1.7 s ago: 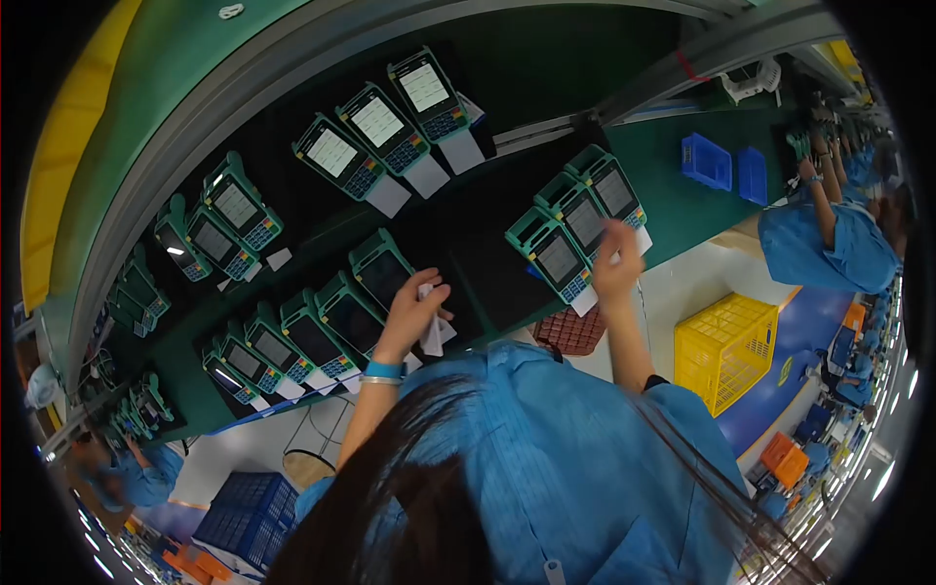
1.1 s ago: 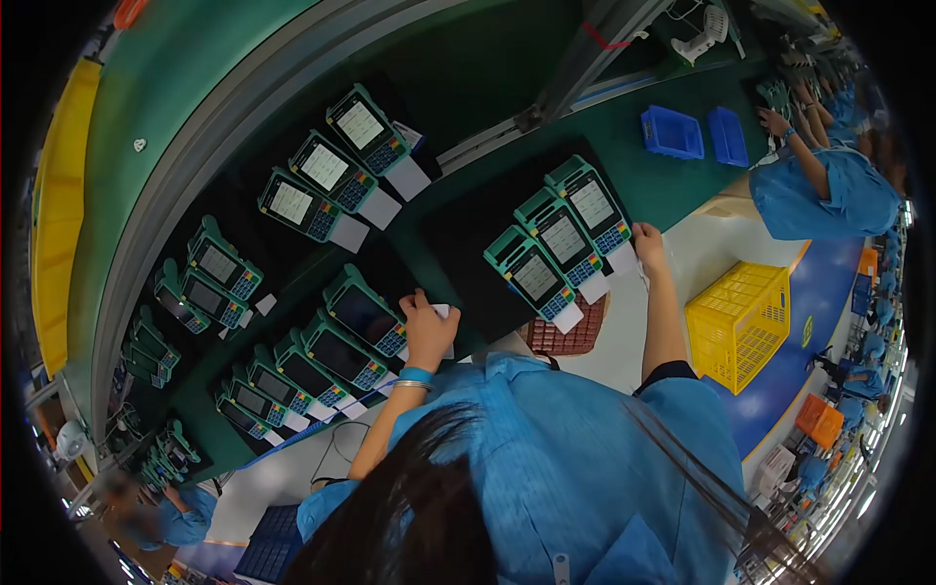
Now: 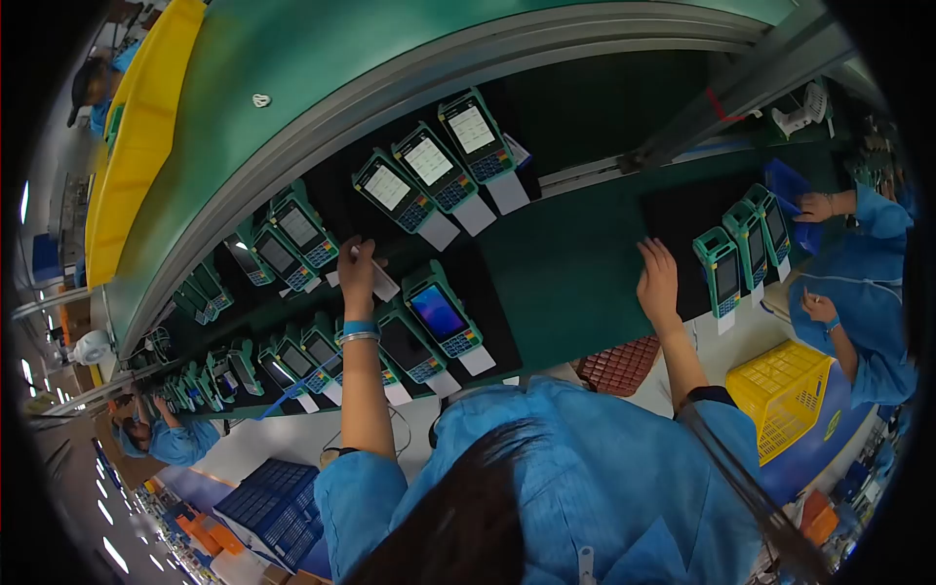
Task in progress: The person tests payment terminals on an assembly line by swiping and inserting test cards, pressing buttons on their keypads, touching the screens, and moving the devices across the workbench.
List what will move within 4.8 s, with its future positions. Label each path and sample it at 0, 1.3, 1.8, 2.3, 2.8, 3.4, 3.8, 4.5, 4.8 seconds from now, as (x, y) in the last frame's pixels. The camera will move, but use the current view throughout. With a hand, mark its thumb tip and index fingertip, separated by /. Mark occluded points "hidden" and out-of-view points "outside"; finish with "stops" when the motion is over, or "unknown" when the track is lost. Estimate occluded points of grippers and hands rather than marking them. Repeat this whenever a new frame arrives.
black mat with three green payment terminals: (724, 249) (664, 182) (664, 182) hidden hidden hidden hidden hidden hidden
black mat with three green payment terminals: (434, 171) (508, 230) (523, 247) (602, 211) stops
black mat with six green payment terminals: (358, 351) (358, 351) (358, 351) (358, 351) (342, 329) (340, 322) (329, 319) (313, 317) (313, 317)
green payment terminal: hidden hidden hidden hidden (237, 361) (237, 361) (237, 361) (237, 361) (221, 372)
white test cards: (377, 279) (407, 243) (404, 274) (319, 319) (270, 394) (265, 391) (266, 383) (239, 406) (197, 406)
left hand: (368, 241)/(362, 236) (421, 218)/(407, 217) (405, 276)/(402, 258) (323, 308)/(315, 305) (269, 387)/(262, 389) (266, 380)/(255, 376) (269, 379)/(259, 370) (235, 397)/(232, 391) (195, 399)/(189, 396)
right hand: (647, 265)/(638, 241) (576, 245)/(587, 224) (593, 229)/(596, 220) (635, 215)/(636, 211) (395, 284)/(400, 274) (394, 274)/(402, 270) (399, 291)/(414, 276) (238, 376)/(241, 367) (220, 381)/(225, 365)

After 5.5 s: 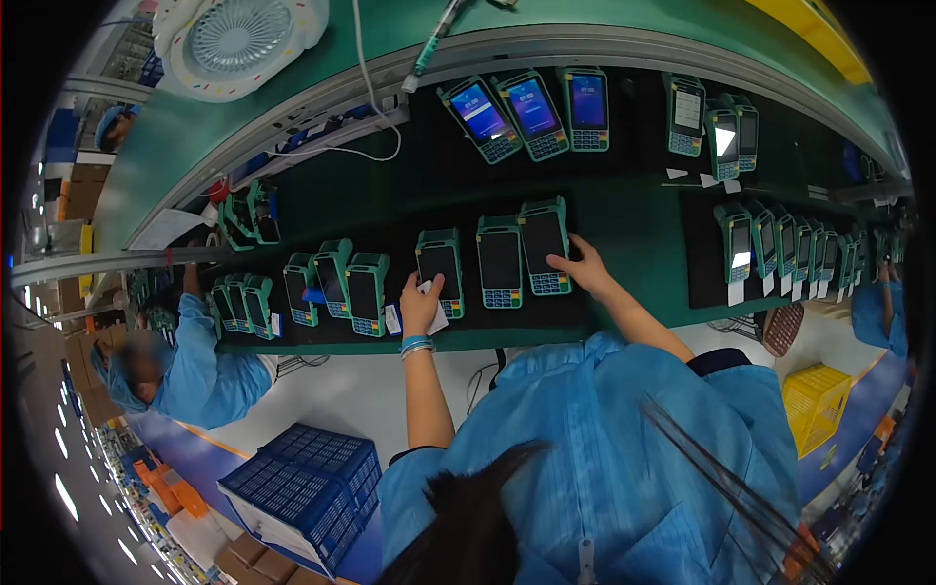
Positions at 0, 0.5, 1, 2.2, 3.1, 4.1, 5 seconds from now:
black foam mat: (490, 271) (623, 272) (613, 269) stops
green payment terminal: (546, 247) (675, 252) (658, 255) stops
green payment terminal: (500, 263) (638, 265) (625, 265) stops
green payment terminal: (440, 273) (586, 276) (581, 262) stops
white test cards: (434, 309) (581, 319) (575, 307) (583, 314) (580, 314) (591, 312) (516, 265)
left hand: (438, 274)/(414, 267) (595, 293)/(565, 277) (584, 272)/(560, 263) (600, 285)/(550, 256) (596, 284)/(551, 254) (606, 286)/(557, 257) (510, 226)/(490, 216)
right hand: (550, 260)/(563, 235) (682, 262)/(688, 231) (669, 268)/(677, 236) (656, 310)/(639, 288) (657, 309)/(639, 290) (654, 315)/(642, 290) (656, 288)/(646, 261)

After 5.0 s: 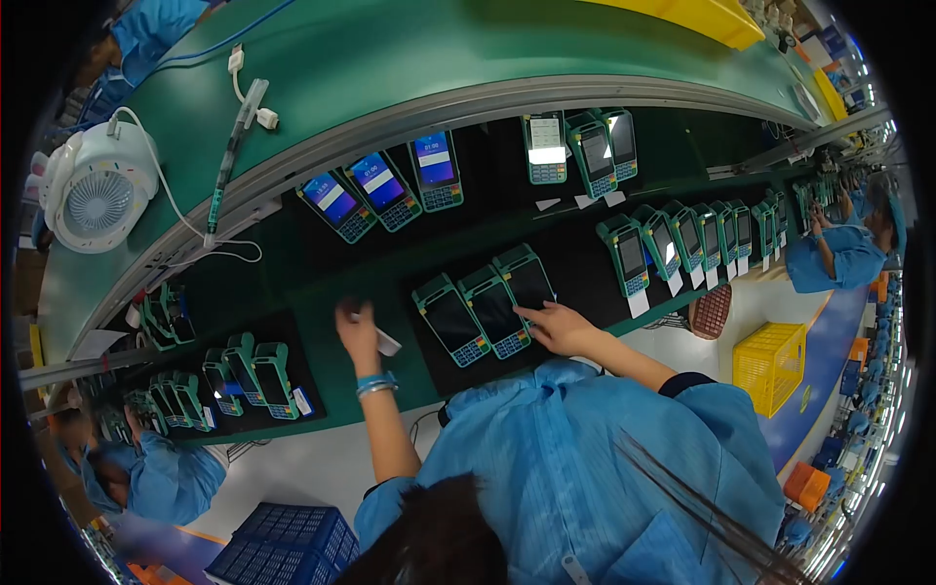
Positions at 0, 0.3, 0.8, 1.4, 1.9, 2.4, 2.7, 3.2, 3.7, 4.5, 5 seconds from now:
black mat with three green payment terminals: (385, 190) (394, 203) (419, 210) (564, 170) (575, 148) stops
black foam mat: (493, 316) (493, 316) (493, 316) (493, 316) (493, 316) (486, 322) (446, 338) (386, 273) (353, 191) stops
green payment terminal: (529, 285) (529, 285) (529, 285) (529, 285) (529, 285) (520, 295) (474, 311) (418, 250) (392, 152) stops
green payment terminal: (494, 312) (494, 312) (494, 312) (494, 312) (494, 312) (486, 318) (445, 340) (381, 269) (348, 182) stops
green payment terminal: (452, 320) (452, 320) (452, 320) (452, 320) (452, 320) (445, 331) (405, 357) (340, 279) (306, 198) stops
black foam mat: (254, 380) (254, 380) (254, 380) (254, 380) (254, 380) (254, 380) (254, 380) (254, 380) (254, 380) (286, 381) (498, 332)
green payment terminal: (275, 380) (275, 380) (275, 380) (275, 380) (275, 380) (275, 380) (275, 380) (275, 380) (275, 380) (309, 387) (543, 313)
green payment terminal: (246, 369) (246, 369) (246, 369) (246, 369) (246, 369) (246, 369) (246, 369) (246, 369) (246, 369) (273, 376) (498, 316)
green payment terminal: (222, 382) (222, 382) (222, 382) (222, 382) (222, 382) (222, 382) (222, 382) (222, 382) (222, 382) (244, 381) (444, 329)
white test cards: (382, 339) (319, 271) hidden hidden (398, 330) (427, 391) (391, 400) (370, 383) (340, 356) (360, 495) (429, 387)
left hand: (367, 301)/(348, 295) (303, 222)/(304, 222) (328, 219)/(320, 219) (470, 176)/(459, 180) (382, 277)/(362, 278) (430, 359)/(414, 361) (397, 382)/(386, 387) (320, 307)/(307, 306) (305, 310)/(318, 310) (347, 481)/(341, 478) (445, 379)/(411, 367)
right hand: (533, 332)/(514, 307) (476, 185)/(484, 168) (480, 164)/(489, 160) (615, 134)/(604, 139) (571, 271)/(572, 253) (552, 310)/(561, 290) (513, 313)/(534, 288) (443, 244)/(469, 234) (381, 268)/(378, 253) (341, 369)/(354, 371) (570, 283)/(576, 288)

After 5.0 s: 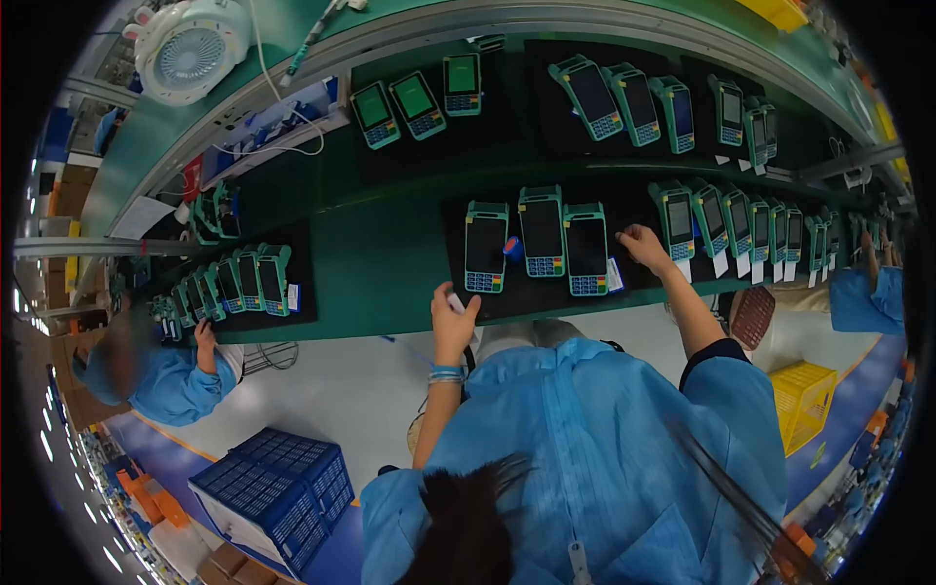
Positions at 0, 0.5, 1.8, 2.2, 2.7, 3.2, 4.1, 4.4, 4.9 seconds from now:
green payment terminal: (586, 250) (592, 243) (572, 228) stops
white test cards: (458, 306) (494, 269) stops
left hand: (476, 299)/(445, 281) (515, 266)/(470, 250) stops
right hand: (618, 234)/(623, 241) (573, 259)/(619, 215) (565, 292)/(552, 263) (567, 293)/(553, 261) (569, 296)/(553, 261) (576, 291)/(555, 263) (574, 292)/(553, 261) stops

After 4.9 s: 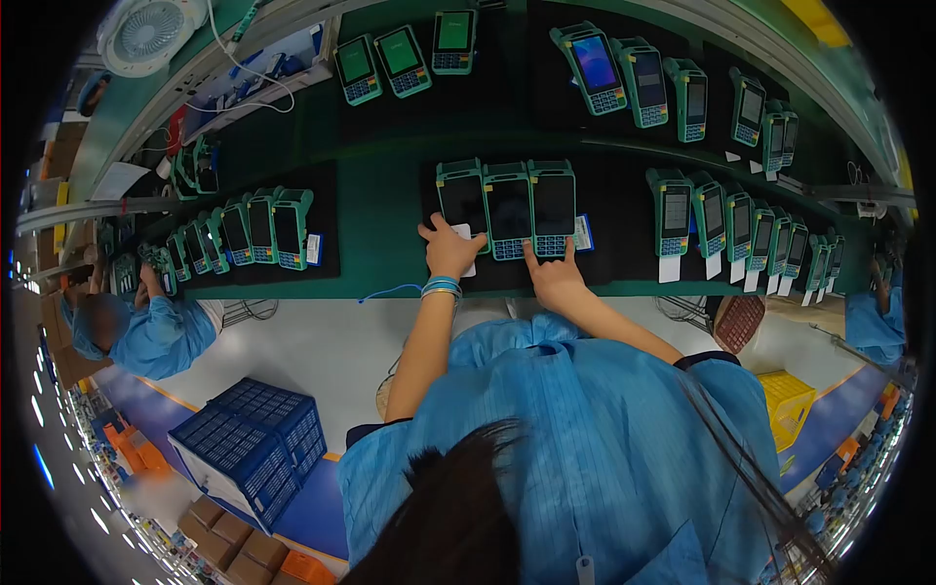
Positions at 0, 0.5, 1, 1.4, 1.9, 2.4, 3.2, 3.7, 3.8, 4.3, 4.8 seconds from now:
white test cards: (462, 240) (431, 155) hidden hidden hidden hidden hidden hidden hidden (379, 139) hidden
left hand: (482, 239)/(436, 217) (434, 119)/(424, 131) (452, 99)/(440, 94) (440, 76)/(434, 65) (427, 76)/(432, 69) (409, 83)/(425, 77) (384, 69)/(391, 63) (393, 81)/(384, 74) (392, 84)/(381, 76) (313, 77)/(328, 66) (324, 61)/(340, 57)
right hand: (546, 285)/(529, 241) (434, 194)/(435, 180) (437, 92)/(441, 96) (458, 103)/(462, 102) (455, 87)/(461, 73) (438, 108)/(441, 92) (464, 181)/(468, 162) (456, 136)/(464, 116) (434, 107)/(437, 86) (384, 127)/(387, 134) (396, 125)/(396, 114)

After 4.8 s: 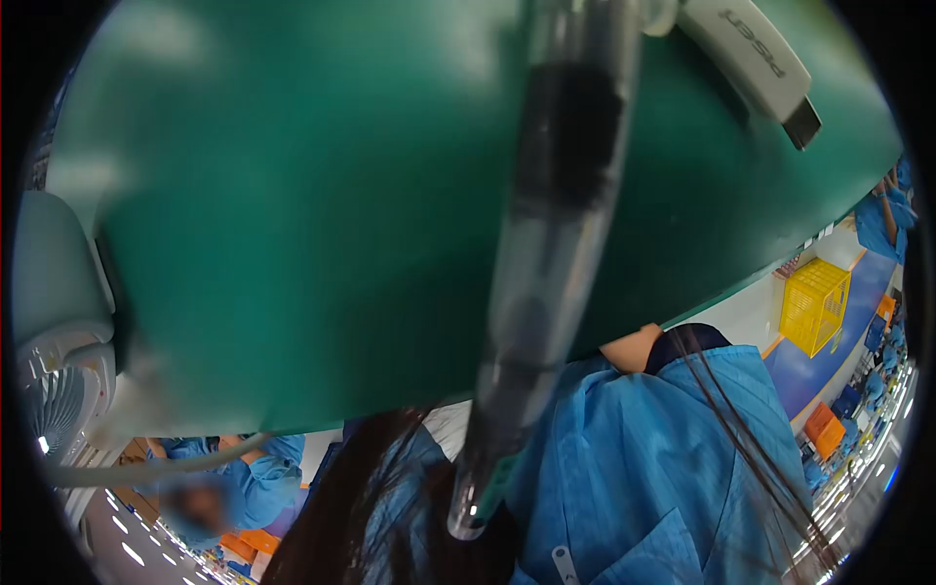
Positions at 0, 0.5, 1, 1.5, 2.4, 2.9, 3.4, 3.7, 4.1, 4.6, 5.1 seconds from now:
green payment terminal: (643, 262) (643, 262) (643, 262) (643, 262) (643, 262) (646, 273) (641, 286) (653, 297) stops
green payment terminal: (601, 276) (601, 276) (601, 276) (601, 276) (601, 276) (601, 276) (601, 276) (601, 276) (598, 281) (583, 284) (594, 304)
white test cards: hidden hidden hidden (654, 300) (695, 332) (647, 325) (635, 333) (660, 343) (621, 348) (605, 342) (603, 351)
left hand: (329, 140)/(344, 122) (373, 132)/(373, 125) (385, 158)/(366, 154) (607, 245)/(596, 220) (711, 295)/(689, 299) (652, 272)/(641, 243) (654, 277)/(642, 254) (666, 291)/(648, 280) (652, 308)/(637, 296) (614, 270)/(590, 255) (628, 291)/(608, 276)
right hand: (489, 207)/(483, 192) (506, 209)/(504, 209) (467, 191)/(471, 193) (670, 308)/(664, 304) (694, 339)/(692, 326) (657, 325)/(650, 328) (645, 332)/(637, 332) (659, 334)/(666, 322) (626, 360)/(622, 361) (610, 349)/(609, 351) (609, 351)/(605, 352)

